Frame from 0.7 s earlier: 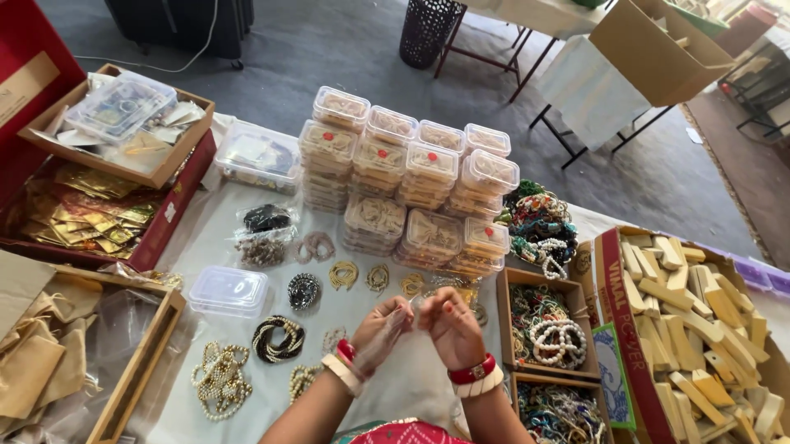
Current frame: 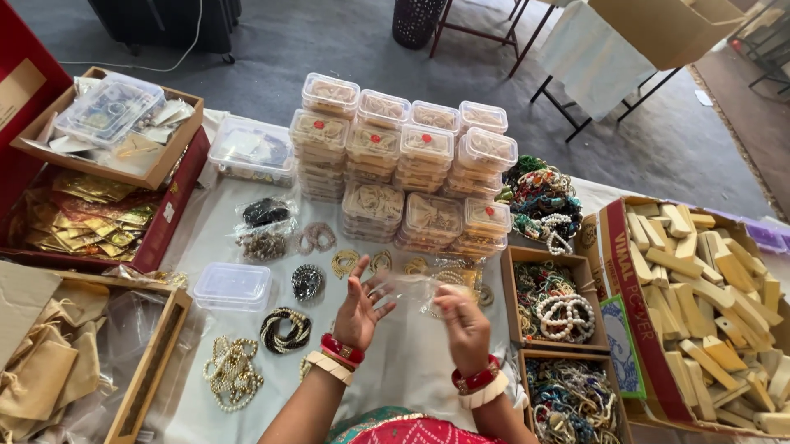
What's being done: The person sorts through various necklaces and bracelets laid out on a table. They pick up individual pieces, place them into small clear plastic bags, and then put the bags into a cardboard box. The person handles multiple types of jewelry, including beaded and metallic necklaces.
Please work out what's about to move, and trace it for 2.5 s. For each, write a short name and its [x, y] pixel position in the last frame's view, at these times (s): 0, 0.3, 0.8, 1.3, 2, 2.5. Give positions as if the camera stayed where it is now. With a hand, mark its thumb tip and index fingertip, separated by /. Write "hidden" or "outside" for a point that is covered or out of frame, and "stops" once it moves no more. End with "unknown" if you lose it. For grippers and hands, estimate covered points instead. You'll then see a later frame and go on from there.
small clear plastic bag: [413, 294] [406, 317] [394, 317] [401, 305] [252, 279] [286, 281]
dark metallic beaded necklace coil: [307, 282] [307, 282] [307, 282] [307, 282] [309, 265] [327, 290]
left hand: [358, 279]/[375, 262] [373, 291]/[375, 265] [388, 302]/[372, 283] [375, 297]/[374, 270] [218, 285]/[236, 271] [248, 281]/[265, 273]
right hand: [442, 307]/[434, 304] [417, 338]/[406, 309] [396, 336]/[398, 299] [387, 321]/[390, 285] [334, 289]/[301, 274] [335, 301]/[324, 278]

